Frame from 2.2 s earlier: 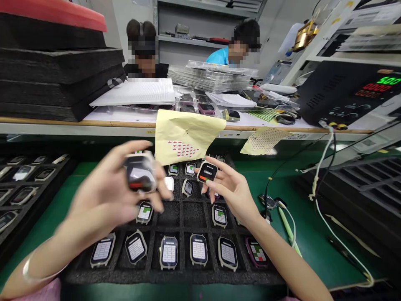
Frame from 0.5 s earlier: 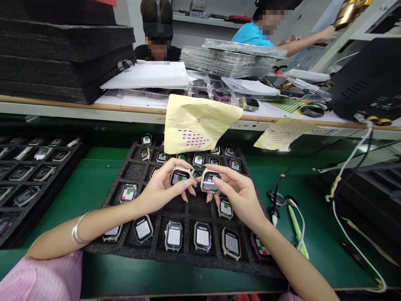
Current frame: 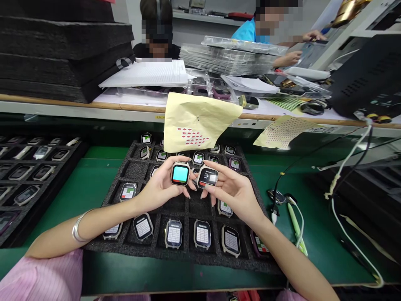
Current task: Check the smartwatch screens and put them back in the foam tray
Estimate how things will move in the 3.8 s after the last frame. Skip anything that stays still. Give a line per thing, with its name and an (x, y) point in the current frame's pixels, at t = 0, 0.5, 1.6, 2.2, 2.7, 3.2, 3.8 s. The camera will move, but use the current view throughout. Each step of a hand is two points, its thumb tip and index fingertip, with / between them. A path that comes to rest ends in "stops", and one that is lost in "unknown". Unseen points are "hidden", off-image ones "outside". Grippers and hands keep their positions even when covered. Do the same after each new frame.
silver smartwatch: (180, 174) (181, 176) (182, 183) (173, 199) stops
silver smartwatch: (208, 178) (211, 180) (200, 188) (199, 202) stops
silver smartwatch: (113, 231) (113, 231) (113, 231) (110, 227) (101, 220) (103, 210) (171, 184)
purple smartwatch: (259, 243) (259, 243) (259, 243) (255, 242) (244, 227) (229, 206) (202, 188)
left hand: (189, 187)/(190, 161) (190, 189)/(191, 163) (190, 197)/(192, 172) (111, 223)/(118, 205) (115, 229)/(109, 208) (131, 213)/(138, 182) (176, 203)/(182, 171)
right hand: (206, 186)/(203, 160) (212, 177)/(204, 164) (197, 199)/(194, 178) (262, 245)/(252, 225) unknown

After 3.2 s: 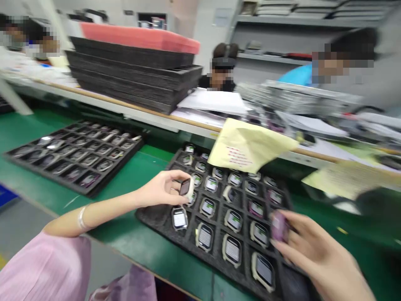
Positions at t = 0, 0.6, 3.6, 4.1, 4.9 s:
silver smartwatch: (187, 189) (224, 191) hidden (244, 163) (237, 189)
purple smartwatch: (279, 227) (255, 202) hidden (274, 196) (262, 203)
left hand: (189, 202)/(193, 182) (219, 210)/(226, 186) unknown
right hand: (273, 229)/(277, 214) (249, 211)/(246, 192) unknown

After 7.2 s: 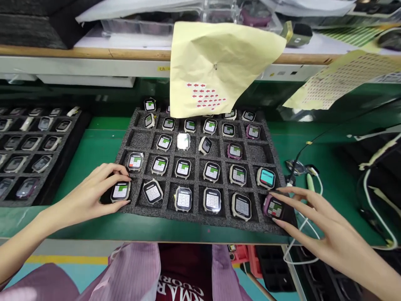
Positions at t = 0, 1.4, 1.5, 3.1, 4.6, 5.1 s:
silver smartwatch: (152, 191) (177, 152) (180, 148) (191, 174) hidden (182, 138)
silver smartwatch: (241, 207) (224, 163) (219, 160) hidden hidden (225, 158)
left hand: (122, 200)/(130, 181) (189, 170)/(190, 141) (189, 166)/(194, 138) (202, 165)/(213, 151) unknown
right hand: (280, 217)/(271, 194) (217, 180)/(218, 147) (218, 177)/(217, 144) unknown

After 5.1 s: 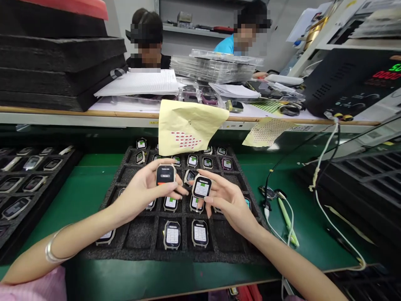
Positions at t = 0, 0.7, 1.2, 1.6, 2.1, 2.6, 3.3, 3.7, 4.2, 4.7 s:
silver smartwatch: (166, 175) (172, 185) (172, 186) (170, 188) (172, 189) (171, 190) (170, 191) (171, 191) (173, 194) (173, 195)
silver smartwatch: (201, 187) (202, 189) (204, 193) (200, 195) stops
left hand: (179, 183)/(176, 161) (182, 190)/(184, 169) (184, 197)/(184, 171) (183, 189)/(184, 175) (185, 199)/(185, 172) (182, 201)/(184, 175) (181, 195)/(184, 178) (182, 199)/(183, 173) (183, 209)/(184, 175) (184, 209)/(185, 176)
right hand: (204, 196)/(199, 169) (201, 198)/(199, 171) (206, 190)/(199, 176) (203, 202)/(196, 178) (200, 210)/(196, 178) (201, 207)/(197, 179) (203, 206)/(197, 180) (203, 205)/(197, 179) (206, 200)/(198, 181) (206, 208)/(199, 180)

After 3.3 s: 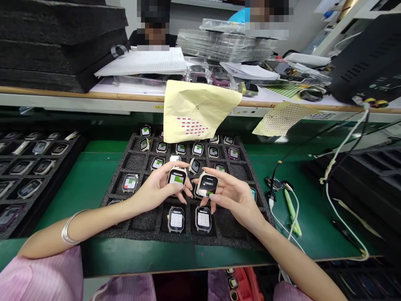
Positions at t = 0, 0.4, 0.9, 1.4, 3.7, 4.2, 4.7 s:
silver smartwatch: (177, 178) (178, 178) (179, 181) (179, 182) hidden (146, 217) (146, 217)
silver smartwatch: (207, 186) (208, 185) (209, 185) (208, 185) (235, 226) stops
silver smartwatch: (176, 219) (176, 219) (176, 219) (176, 219) (188, 188) (188, 176) (185, 179)
silver smartwatch: (203, 219) (203, 219) (203, 219) (203, 219) (220, 184) (212, 181) (211, 184)
left hand: (188, 183)/(191, 166) (189, 187)/(190, 161) (190, 196)/(191, 163) (191, 196)/(192, 163) (195, 198)/(192, 175) (190, 190)/(197, 168) (193, 172)/(198, 167)
right hand: (210, 195)/(205, 168) (210, 194)/(205, 167) (213, 188)/(206, 169) (213, 196)/(207, 168) (218, 207)/(217, 173) (212, 178)/(206, 168) (216, 177)/(206, 168)

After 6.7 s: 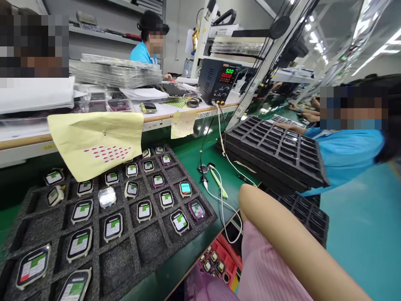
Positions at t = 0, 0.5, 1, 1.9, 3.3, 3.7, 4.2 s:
silver smartwatch: hidden hidden (80, 204) (105, 207) (102, 208) (102, 208) (104, 213)
silver smartwatch: hidden hidden (149, 172) (135, 192) (138, 196) (136, 197) (135, 199)

